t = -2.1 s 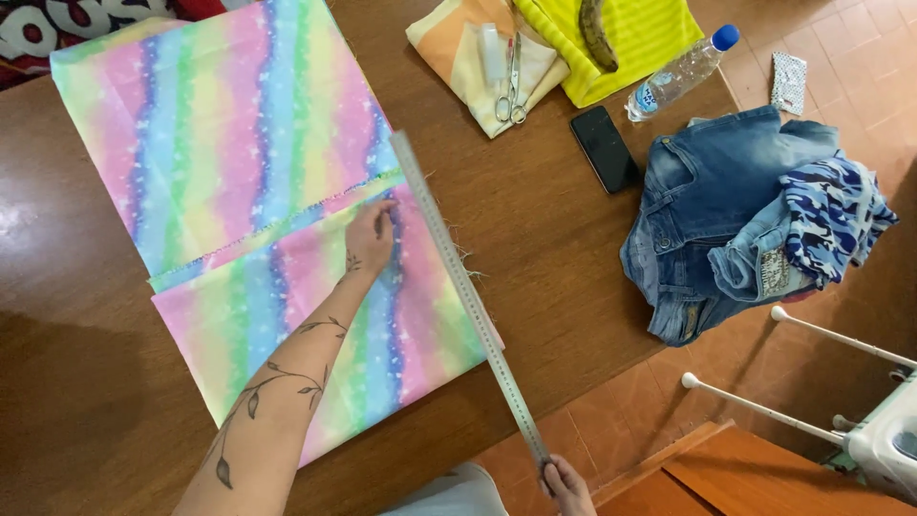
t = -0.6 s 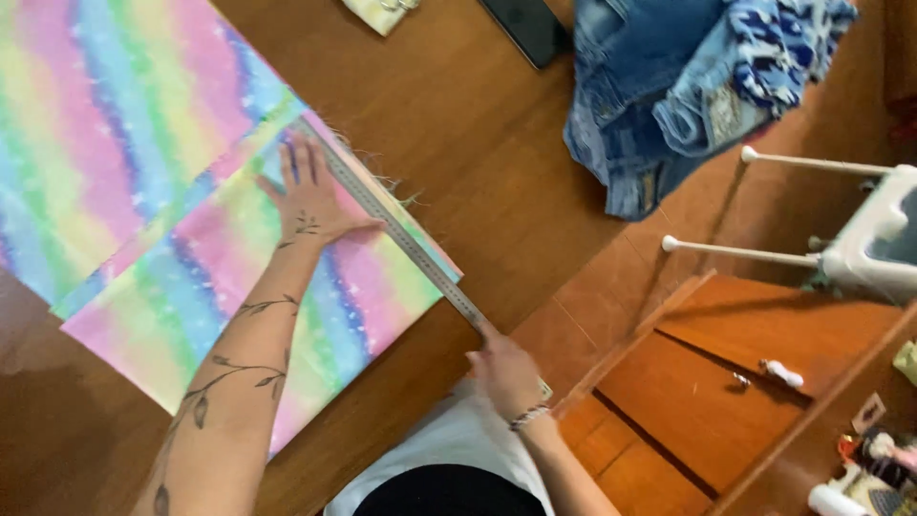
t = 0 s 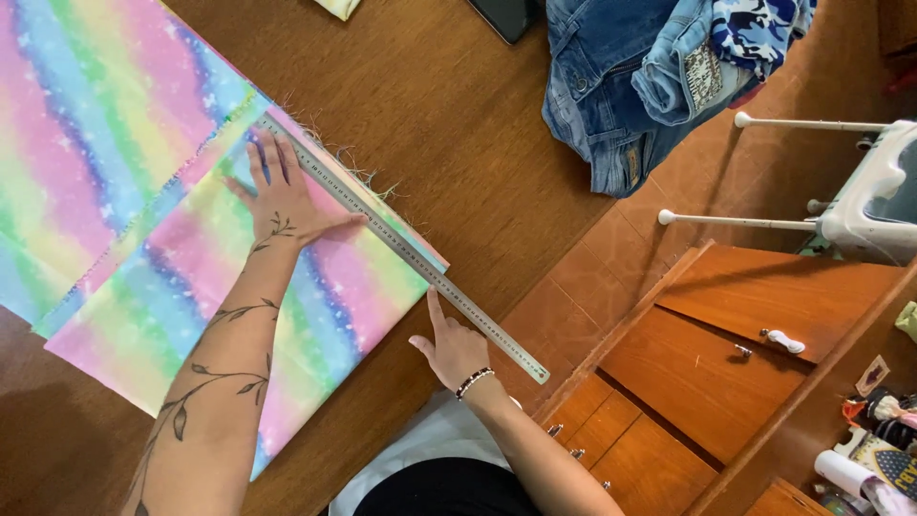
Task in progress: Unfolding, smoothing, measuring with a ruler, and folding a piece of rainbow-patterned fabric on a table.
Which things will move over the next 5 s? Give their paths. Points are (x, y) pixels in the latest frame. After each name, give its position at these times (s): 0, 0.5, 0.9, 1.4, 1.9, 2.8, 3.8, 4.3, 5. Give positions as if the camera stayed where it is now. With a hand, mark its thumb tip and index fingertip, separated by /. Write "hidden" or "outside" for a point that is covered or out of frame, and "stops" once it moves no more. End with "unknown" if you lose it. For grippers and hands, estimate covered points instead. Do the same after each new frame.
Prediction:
right hand: (411, 337)/(432, 290) (420, 341)/(430, 289) (457, 314)/(462, 289) (460, 317)/(466, 298) stops

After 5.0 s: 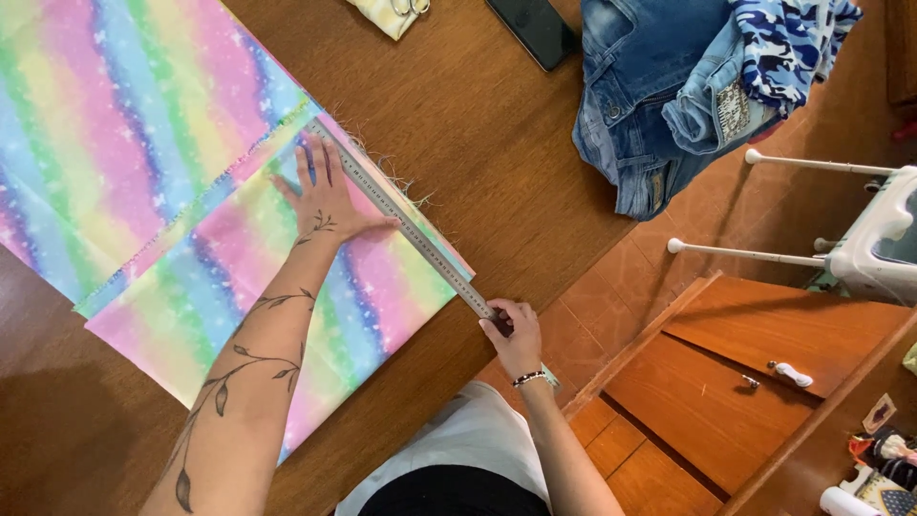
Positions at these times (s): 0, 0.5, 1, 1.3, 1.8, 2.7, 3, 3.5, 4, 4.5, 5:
pastel rainbow-striped fabric: (198, 191) (198, 191) (198, 191) (198, 191) (198, 191) (198, 191) (187, 203) (164, 222) (153, 229) (167, 202) (140, 163)
long metal ruler: (433, 254) (434, 253) (434, 253) (435, 254) (433, 256) (446, 255) (461, 226) (461, 206) (452, 199) stops
left hand: (403, 223)/(332, 141) (405, 224)/(332, 141) (403, 224)/(332, 140) (403, 226)/(333, 141) (402, 223)/(332, 141) (287, 190)/(263, 166) (249, 215)/(228, 206) (253, 243)/(212, 217) (116, 233)/(78, 239) outside outside
right hand: (480, 323)/(489, 305) (481, 324)/(489, 305) (482, 325)/(489, 305) (482, 324)/(489, 305) (486, 326)/(493, 310) (487, 323)/(495, 302) (495, 291)/(504, 272) (487, 282)/(496, 254) (375, 221)/(372, 197) outside outside

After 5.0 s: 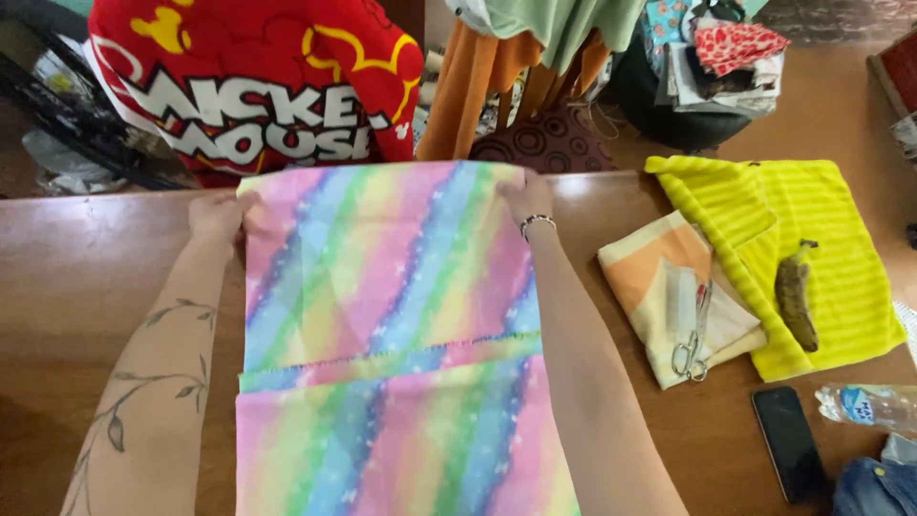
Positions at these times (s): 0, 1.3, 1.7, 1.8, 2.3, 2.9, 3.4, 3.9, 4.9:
pastel rainbow-striped fabric: (390, 358) (399, 439) (407, 473) (410, 503) outside outside (401, 493) (399, 452) (401, 478)
left hand: (260, 195)/(249, 198) (285, 402)/(278, 379) (311, 422)/(299, 372) (296, 426)/(290, 402) outside outside (377, 509)/(372, 514) (264, 382)/(261, 356) outside/(323, 466)
right hand: (500, 186)/(519, 176) (523, 389)/(525, 365) (529, 420)/(526, 401) (552, 481)/(545, 461) outside outside (512, 420)/(509, 406) (542, 339)/(542, 329) outside/(498, 480)

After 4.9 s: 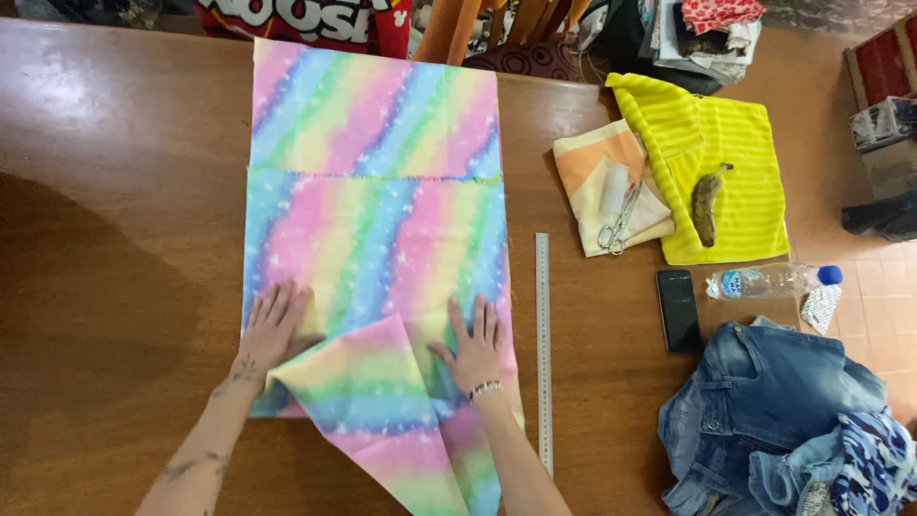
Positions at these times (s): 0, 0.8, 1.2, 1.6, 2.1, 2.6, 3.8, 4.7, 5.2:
pastel rainbow-striped fabric: (378, 258) (360, 306) (366, 346) (364, 363) (365, 379) (365, 374) (362, 328) (360, 309) (366, 308)
left hand: (324, 339)/(311, 288) (311, 393)/(321, 382) (232, 506)/(245, 494) outside outside outside outside outside (233, 426)/(219, 394)
right hand: (428, 342)/(451, 302) (404, 462)/(414, 439) outside outside outside outside outside outside (498, 468)/(508, 455)

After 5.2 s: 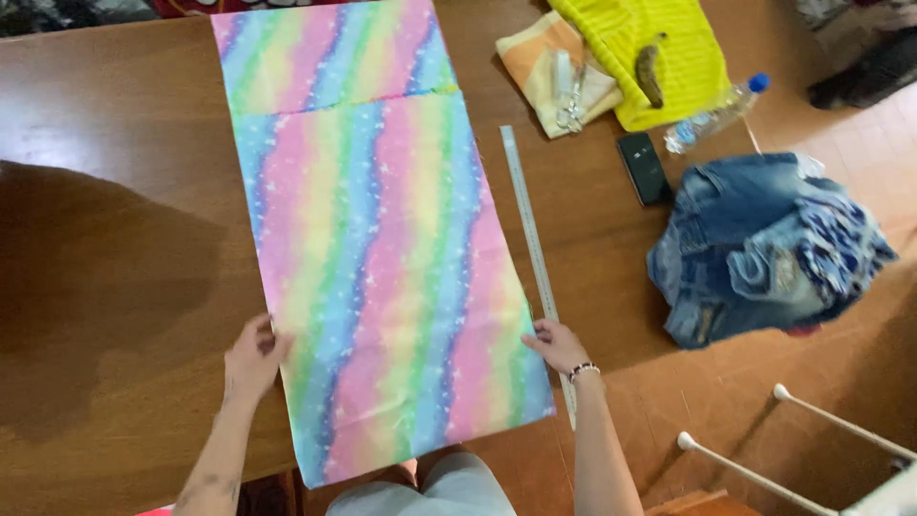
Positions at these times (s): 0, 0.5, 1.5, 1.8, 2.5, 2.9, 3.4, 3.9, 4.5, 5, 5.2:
pastel rainbow-striped fabric: (375, 222) (363, 226) (346, 216) (346, 213) (342, 216) (343, 212) (349, 213) (356, 214) (374, 225) stops
left hand: (289, 337)/(270, 318) (260, 156)/(237, 125) (235, 137)/(223, 139) (228, 131)/(220, 129) (210, 143)/(214, 137) (223, 124)/(221, 132) (232, 124)/(227, 125) (225, 130)/(224, 128) (300, 162)/(277, 132) (348, 252)/(321, 218) (349, 245)/(324, 213)
right hand: (522, 336)/(529, 329) (472, 155)/(471, 158) (445, 98)/(453, 92) (446, 98)/(455, 94) (455, 96)/(455, 96) (449, 85)/(469, 94) (441, 88)/(452, 85) (455, 89)/(460, 79) (416, 135)/(414, 108) (437, 224)/(447, 189) (437, 217)/(447, 183)

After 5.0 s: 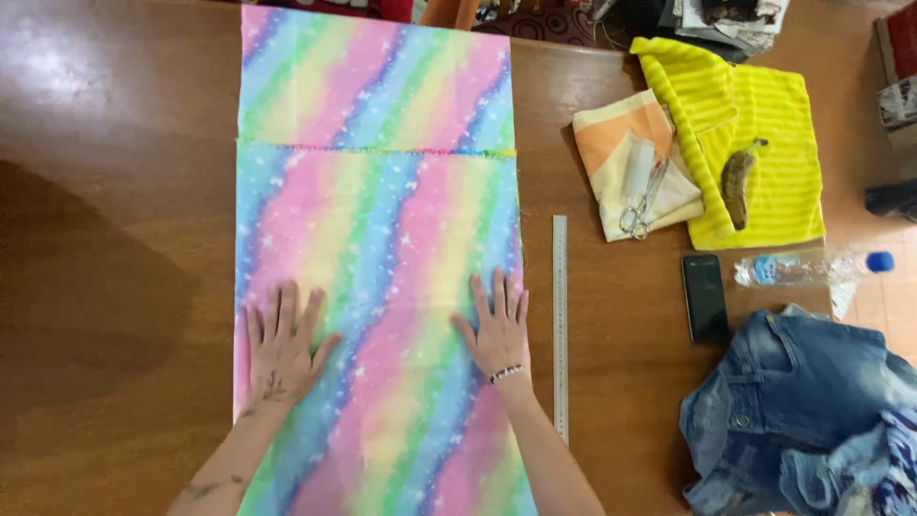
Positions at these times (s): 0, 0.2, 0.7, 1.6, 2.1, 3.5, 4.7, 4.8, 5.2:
pastel rainbow-striped fabric: (377, 272) (377, 272) (377, 272) (393, 253) (383, 210) (388, 208) (385, 202) (384, 200) (381, 192)
left hand: (339, 336)/(317, 290) (343, 325)/(321, 281) outside outside (251, 216)/(249, 235) (250, 177)/(239, 183) (258, 307)/(252, 310) (257, 316)/(246, 317) (263, 346)/(239, 328)
right hand: (452, 315)/(473, 275) (454, 304)/(475, 265) outside/(469, 468) (509, 513)/(512, 502) (528, 197)/(532, 192) (522, 177)/(520, 172) (514, 206)/(529, 186) (515, 202)/(529, 185) (468, 330)/(480, 291)

